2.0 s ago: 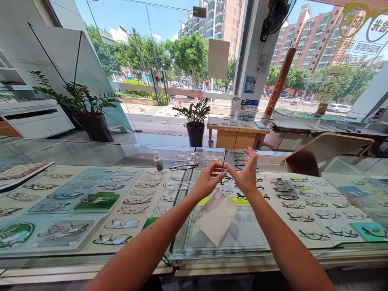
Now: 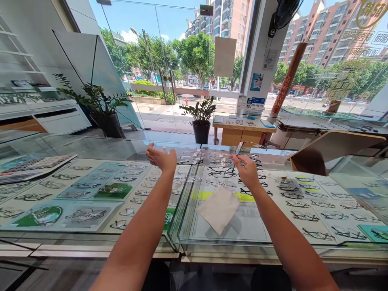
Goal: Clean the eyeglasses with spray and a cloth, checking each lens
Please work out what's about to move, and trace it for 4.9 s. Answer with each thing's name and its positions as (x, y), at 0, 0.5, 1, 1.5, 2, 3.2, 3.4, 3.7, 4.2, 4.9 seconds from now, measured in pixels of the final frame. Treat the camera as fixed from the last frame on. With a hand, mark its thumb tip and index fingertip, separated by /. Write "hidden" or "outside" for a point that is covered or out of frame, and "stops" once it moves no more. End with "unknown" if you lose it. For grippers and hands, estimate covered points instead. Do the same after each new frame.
thin-framed eyeglasses: (238, 153) (238, 153) (236, 158) (231, 160) (229, 161) (236, 154) stops
small spray bottle: (164, 155) (163, 155) (196, 149) (209, 158) (212, 159) (167, 151) (165, 154) (165, 154) (168, 157) (168, 157)
left hand: (172, 152)/(155, 145) (169, 155)/(163, 153) (197, 144)/(198, 144) (210, 149)/(214, 161) (218, 155)/(214, 164) (173, 153)/(169, 149) (172, 157)/(166, 153) (172, 157)/(163, 153) (208, 183)/(204, 183) (205, 207)/(204, 205)
right hand: (234, 157)/(229, 157) (235, 156)/(230, 157) (233, 157)/(226, 163) (228, 163)/(221, 169) (225, 166)/(217, 171) (240, 153)/(232, 156) (241, 152)/(233, 155) (243, 152)/(235, 154) (245, 150)/(237, 153) (241, 153)/(234, 155)

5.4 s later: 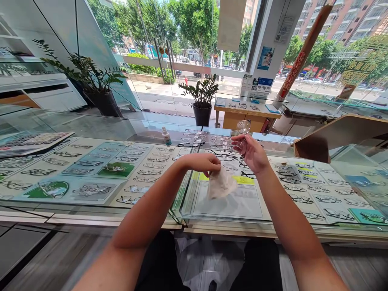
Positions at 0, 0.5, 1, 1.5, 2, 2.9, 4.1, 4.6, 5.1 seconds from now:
thin-framed eyeglasses: (241, 136) (236, 142) (237, 143) (239, 140) (239, 140) (237, 138) (238, 140) (237, 141) (231, 148)
beige cleaning cloth: (221, 184) (225, 158) (229, 158) (230, 161) (230, 163) (229, 158) (231, 156) (223, 143) (223, 148)
left hand: (219, 174)/(215, 174) (224, 148)/(223, 151) (230, 149)/(224, 150) (236, 150)/(234, 154) (236, 152)/(233, 158) (239, 155)/(236, 155) (235, 146)/(232, 154) (219, 133)/(222, 144) (225, 142)/(228, 143)
right hand: (246, 135)/(237, 139) (237, 140)/(231, 144) (236, 141)/(229, 144) (238, 140)/(231, 143) (239, 141)/(233, 143) (237, 142)/(233, 145) (235, 143)/(234, 144) (236, 144)/(237, 146) (231, 149)/(232, 153)

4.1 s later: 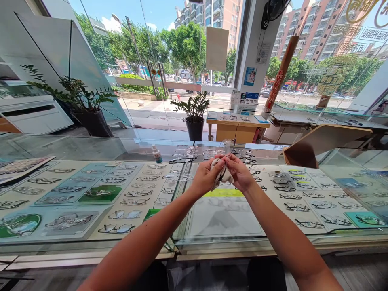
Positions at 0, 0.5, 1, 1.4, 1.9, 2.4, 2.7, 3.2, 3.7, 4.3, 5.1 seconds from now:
thin-framed eyeglasses: (228, 154) (227, 156) (222, 163) (220, 166) (221, 163) (217, 169) (221, 164) (216, 166) (226, 151) (226, 155) (245, 145)
beige cleaning cloth: (222, 171) (214, 159) (213, 164) (214, 166) (216, 164) (214, 167) (216, 165) (214, 164) (212, 156) (217, 170) (226, 213)
left hand: (225, 161)/(224, 169) (210, 149)/(213, 159) (216, 158)/(219, 158) (219, 158)/(217, 161) (220, 164)/(220, 154) (214, 152)/(213, 161) (217, 160)/(220, 155) (209, 149)/(212, 159) (201, 141)/(212, 144) (217, 157)/(227, 155) (238, 192)/(235, 201)
right hand: (226, 158)/(225, 159) (227, 159)/(228, 160) (222, 164)/(223, 167) (221, 167)/(221, 170) (222, 164)/(221, 167) (218, 169)/(216, 170) (222, 163)/(221, 166) (218, 167)/(217, 168) (224, 158)/(222, 160) (227, 159)/(225, 163) (247, 146)/(244, 149)

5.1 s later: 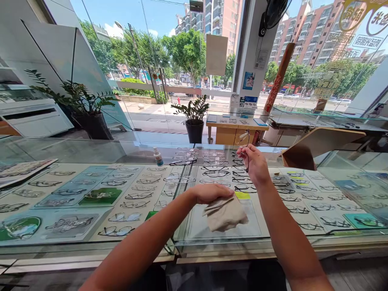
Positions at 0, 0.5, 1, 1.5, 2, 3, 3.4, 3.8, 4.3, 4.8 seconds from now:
thin-framed eyeglasses: (244, 147) (236, 148) (223, 160) (225, 164) (228, 161) (281, 167) (269, 151) (235, 129) (235, 120) (234, 119)
beige cleaning cloth: (226, 213) (222, 220) (222, 220) (222, 220) (222, 220) (227, 226) (226, 165) (224, 146) (221, 136) (220, 144)
left hand: (237, 193)/(235, 202) (237, 199)/(236, 199) (227, 173)/(216, 148) (228, 174)/(223, 152) (227, 175)/(219, 153) (238, 220)/(239, 217) (231, 148)/(223, 148) (224, 128)/(216, 131) (231, 126)/(222, 126) (235, 136)/(234, 136)
right hand: (245, 148)/(243, 151) (240, 154)/(239, 157) (233, 165)/(235, 170) (233, 169)/(235, 174) (241, 164)/(241, 168) (288, 164)/(287, 169) (276, 142)/(273, 144) (236, 118)/(236, 121) (236, 115)/(235, 119) (234, 117)/(234, 123)

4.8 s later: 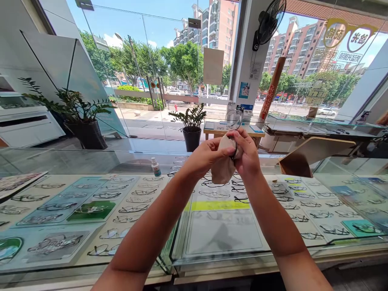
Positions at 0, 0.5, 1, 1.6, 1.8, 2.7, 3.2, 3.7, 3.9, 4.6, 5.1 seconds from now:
thin-framed eyeglasses: (234, 133) (233, 133) (229, 135) (224, 143) (226, 145) (239, 136) (245, 134) (239, 135) (232, 135) (227, 127) (222, 123)
beige cleaning cloth: (224, 162) (223, 157) (216, 152) (214, 150) (217, 151) (212, 155) (235, 228) stops
left hand: (236, 150)/(234, 149) (233, 140)/(233, 145) (214, 128)/(219, 141) (221, 141)/(222, 137) (225, 149)/(222, 137) (217, 130)/(214, 144) (255, 236)/(243, 232) (231, 177)/(226, 180) (223, 148)/(215, 123) (219, 141)/(194, 108) (214, 135)/(187, 108)
right hand: (234, 132)/(234, 136) (231, 134)/(231, 137) (233, 136)/(233, 141) (224, 145)/(223, 147) (224, 146)/(224, 149) (241, 138)/(241, 141) (247, 138)/(246, 142) (246, 141)/(245, 144) (242, 143)/(241, 148) (248, 139)/(257, 117) (235, 143)/(256, 114)

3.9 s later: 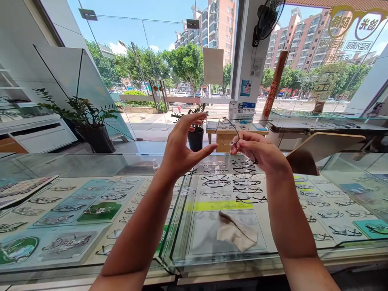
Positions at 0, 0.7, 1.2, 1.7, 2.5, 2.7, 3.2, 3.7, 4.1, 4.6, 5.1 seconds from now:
thin-framed eyeglasses: (227, 134) (220, 126) (214, 122) (220, 118) (221, 119) (221, 118) (218, 119) (215, 121) (216, 121) (218, 121) (214, 123)
left hand: (219, 148)/(209, 122) (212, 141)/(184, 108) (206, 135)/(177, 108) (206, 132)/(189, 107) (206, 131)/(191, 111) (207, 132)/(193, 112) (206, 131)/(186, 114) (207, 132)/(184, 112) (206, 132)/(187, 112) (207, 132)/(190, 112) (210, 134)/(196, 113)
right hand: (238, 142)/(238, 147) (242, 138)/(251, 114) (229, 142)/(250, 110) (237, 133)/(252, 107) (239, 134)/(254, 109) (239, 134)/(254, 109) (237, 132)/(245, 113) (235, 133)/(239, 118) (236, 133)/(242, 119) (236, 135)/(246, 117) (227, 142)/(240, 116)

